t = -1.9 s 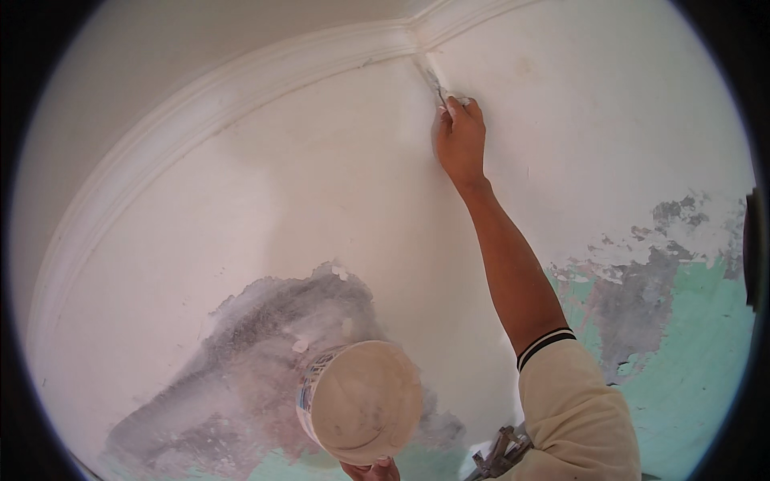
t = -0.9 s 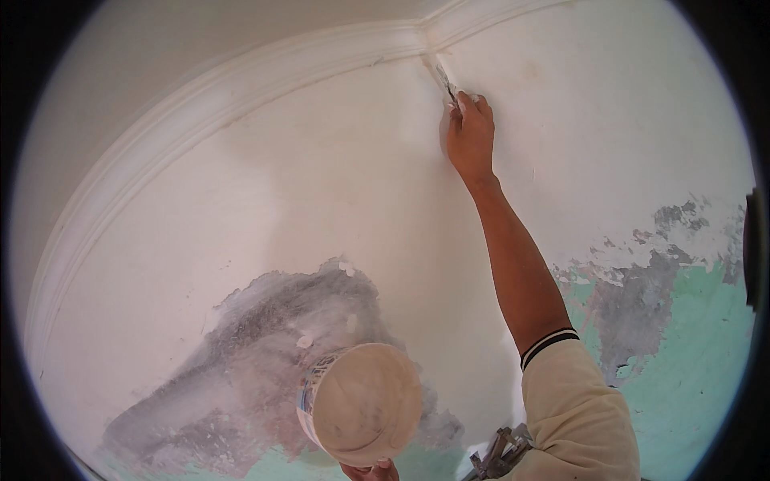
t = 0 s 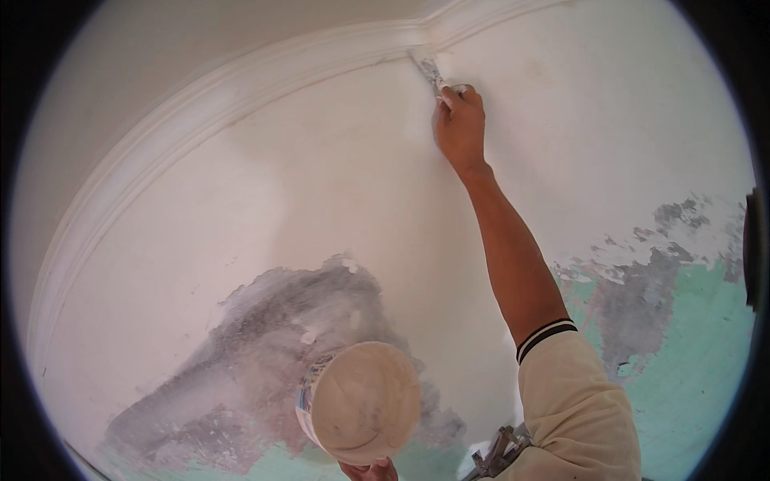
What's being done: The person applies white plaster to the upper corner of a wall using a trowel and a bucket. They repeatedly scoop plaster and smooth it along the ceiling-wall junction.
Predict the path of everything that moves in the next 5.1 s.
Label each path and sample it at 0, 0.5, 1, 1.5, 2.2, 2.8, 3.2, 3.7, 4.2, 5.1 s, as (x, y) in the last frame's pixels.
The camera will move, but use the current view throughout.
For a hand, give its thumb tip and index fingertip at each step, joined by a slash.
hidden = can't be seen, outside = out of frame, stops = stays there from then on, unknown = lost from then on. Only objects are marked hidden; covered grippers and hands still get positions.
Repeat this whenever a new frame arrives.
metal putty knife: (437, 82) (435, 83) (483, 188) (472, 333) (496, 181) (442, 80) (441, 77) (454, 88) (434, 100) (492, 117)
small white plaster bucket with blue label: (359, 404) (361, 405) (365, 401) (377, 379) (359, 389) (350, 397) (352, 396) (359, 396) (364, 396) (365, 411)
left hand: (385, 455)/(351, 431) (389, 456)/(352, 431) (397, 451)/(348, 424) (427, 444)/(368, 412) (394, 441)/(342, 412) (383, 449)/(332, 423) (386, 448)/(334, 420) (388, 447)/(339, 421) (390, 449)/(349, 418) (381, 466)/(355, 433)
right hand: (444, 103)/(440, 88) (443, 103)/(444, 89) (494, 209)/(489, 214) (503, 340)/(496, 335) (499, 204)/(495, 203) (445, 100)/(448, 85) (445, 97)/(448, 83) (458, 104)/(464, 95) (442, 115)/(443, 106) (464, 138)/(474, 116)

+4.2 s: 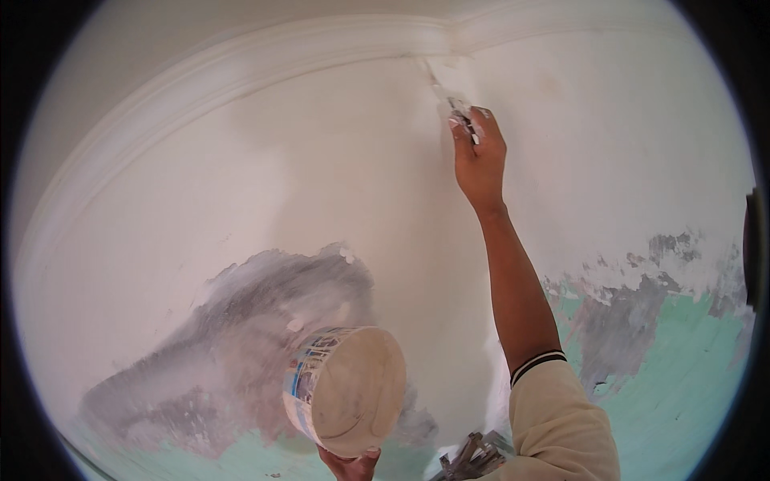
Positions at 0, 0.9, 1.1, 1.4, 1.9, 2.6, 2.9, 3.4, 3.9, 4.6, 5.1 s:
metal putty knife: (452, 102) (507, 128) (435, 43) (425, 44) (425, 37) (427, 39) (427, 40) (394, 46) (596, 337) hidden hidden
small white plaster bucket with blue label: (345, 392) (345, 407) (346, 414) (341, 420) (339, 424) (342, 422) (343, 424) (356, 433) outside outside outside
left hand: (370, 448)/(328, 413) (359, 464)/(333, 429) (361, 470)/(334, 435) (360, 473)/(328, 440) (359, 476)/(328, 444) (364, 473)/(335, 445) (366, 475)/(333, 446) outside/(352, 457) outside outside outside
right hand: (458, 119)/(459, 109) (477, 144)/(489, 124) (423, 50)/(438, 55) (412, 53)/(426, 61) (411, 48)/(423, 52) (415, 49)/(428, 49) (417, 49)/(431, 54) (395, 62)/(401, 51) (577, 360)/(581, 344) unknown

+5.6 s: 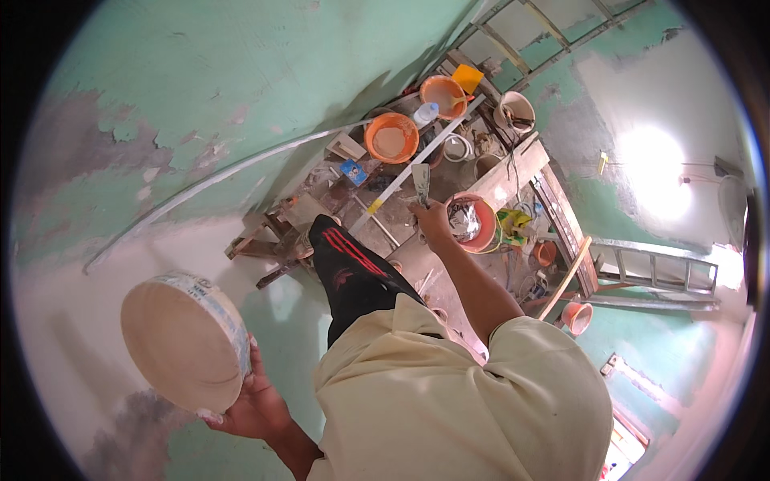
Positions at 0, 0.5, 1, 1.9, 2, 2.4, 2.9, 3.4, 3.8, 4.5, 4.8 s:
metal putty knife: (422, 192) (544, 130) (516, 192) hidden hidden hidden hidden hidden (85, 333) hidden hidden
small white plaster bucket with blue label: (186, 344) (174, 354) (174, 350) (191, 418) (185, 418) (173, 406) (173, 413) (177, 423) (128, 448) (105, 405) (107, 373)
left hand: (201, 414)/(194, 353) (189, 412)/(184, 369) (190, 410)/(184, 366) (222, 456)/(205, 416) (214, 454)/(201, 417) (200, 447)/(193, 413) (205, 453)/(191, 420) (221, 459)/(203, 439) (173, 472)/(168, 458) (138, 412)/(136, 422) (142, 397)/(136, 384)
right hand: (409, 207)/(412, 214) (525, 131)/(527, 137) (501, 189)/(496, 199) unknown

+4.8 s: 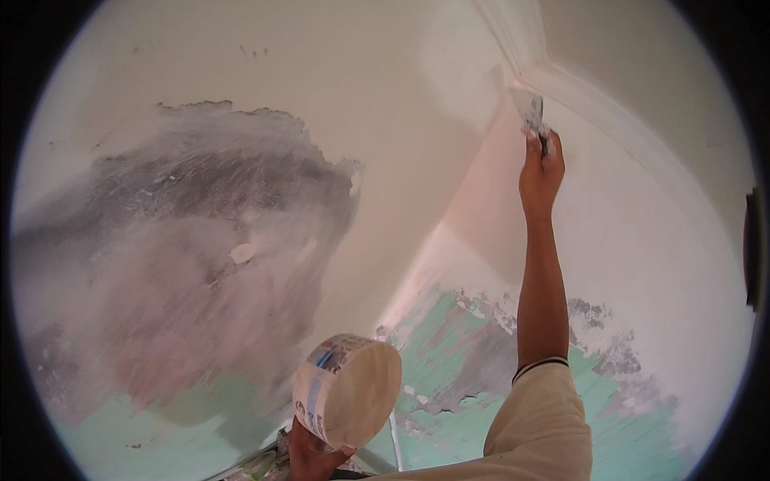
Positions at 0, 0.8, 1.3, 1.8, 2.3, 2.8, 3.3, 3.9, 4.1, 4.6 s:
metal putty knife: (534, 121) (533, 75) (544, 75) (545, 102) (555, 121) (552, 103) (576, 82) (513, 88) (509, 79) (506, 93)
small white plaster bucket with blue label: (348, 391) (351, 395) (355, 396) (349, 396) (344, 400) (329, 397) (342, 399) (331, 403) (327, 404) (317, 407)
left hand: (354, 448)/(314, 397) (348, 442)/(314, 408) (349, 445)/(323, 417) (346, 445)/(315, 414) (346, 447)/(310, 408) (334, 443)/(298, 400) (342, 443)/(314, 402) unknown
right hand: (534, 134)/(531, 129) (532, 90)/(534, 87) (542, 90)/(545, 89) (542, 115)/(541, 114) (541, 131)/(537, 128) (553, 124)/(555, 110) (587, 108)/(587, 94) (497, 99)/(503, 93) (495, 93)/(500, 86) (499, 101)/(502, 95)

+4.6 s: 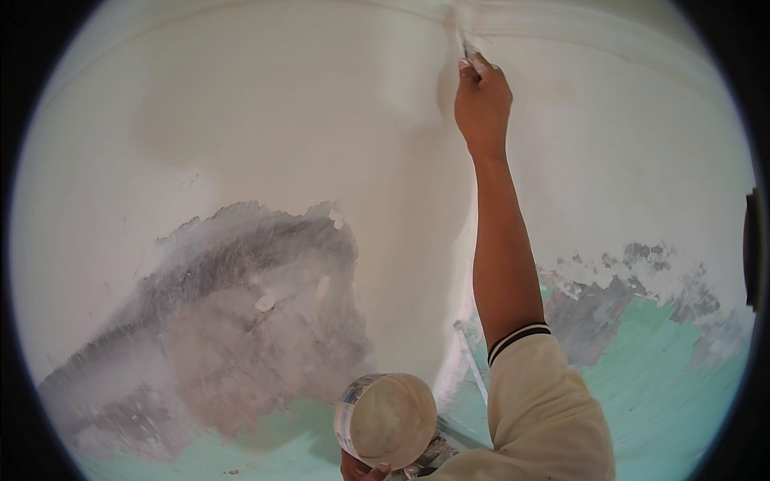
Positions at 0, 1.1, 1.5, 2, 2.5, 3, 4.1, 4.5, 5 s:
metal putty knife: (468, 51) (480, 44) (478, 61) (482, 73) (446, 56) (486, 68) (504, 334) (465, 343) (514, 123)
small white plaster bucket with blue label: (386, 421) (383, 422) (382, 421) (384, 417) (377, 423) (381, 422) (378, 384) (396, 384) (390, 386)
left hand: (389, 464)/(361, 429) (383, 464)/(361, 429) (383, 462)/(359, 428) (383, 462)/(358, 425) (375, 467)/(352, 430) (381, 464)/(363, 428) (393, 440)/(353, 401) (418, 443)/(370, 402) (405, 433)/(369, 396)
right hand: (464, 63)/(466, 55) (481, 60)/(485, 52) (485, 73)/(486, 64) (477, 92)/(476, 82) (448, 79)/(449, 66) (509, 87)/(502, 68) (514, 354)/(507, 350) (489, 350)/(479, 344) (517, 139)/(511, 127)

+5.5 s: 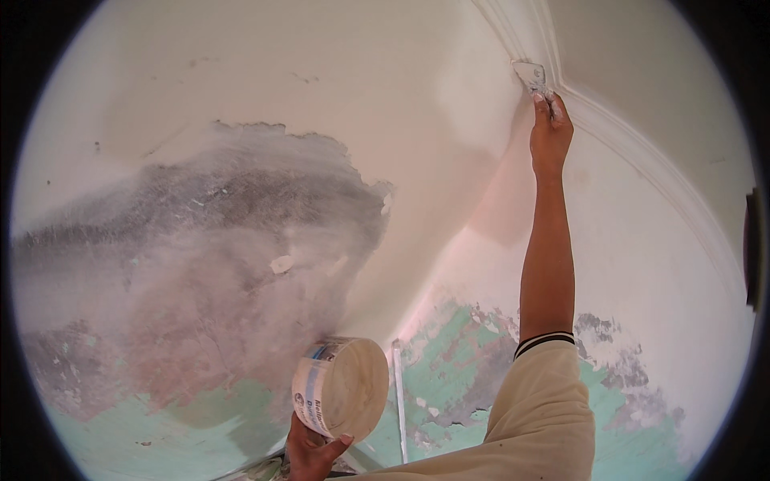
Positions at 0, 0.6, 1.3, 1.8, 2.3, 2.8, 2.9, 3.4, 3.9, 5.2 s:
metal putty knife: (538, 89) (549, 105) (541, 85) (558, 125) (497, 137) (493, 55) (480, 58) (475, 80) (453, 87) (554, 122)
small white plaster bucket with blue label: (340, 390) (342, 390) (344, 392) (349, 394) (325, 396) (293, 402) (289, 403) (291, 406) (302, 408) (346, 422)
left hand: (353, 439)/(315, 396) (351, 441)/(316, 398) (348, 442)/(317, 398) (352, 444)/(320, 400) (320, 434)/(287, 393) (302, 446)/(265, 405) (301, 447)/(263, 407) (300, 453)/(259, 416) (308, 451)/(267, 416) (335, 462)/(324, 418)
right hand: (538, 99)/(540, 91) (552, 116)/(554, 109) (544, 103)/(544, 95) (558, 137)/(563, 134) (504, 135)/(498, 123) (507, 53)/(493, 47) (500, 55)/(487, 48) (496, 80)/(477, 67) (480, 88)/(460, 73) (549, 114)/(554, 128)

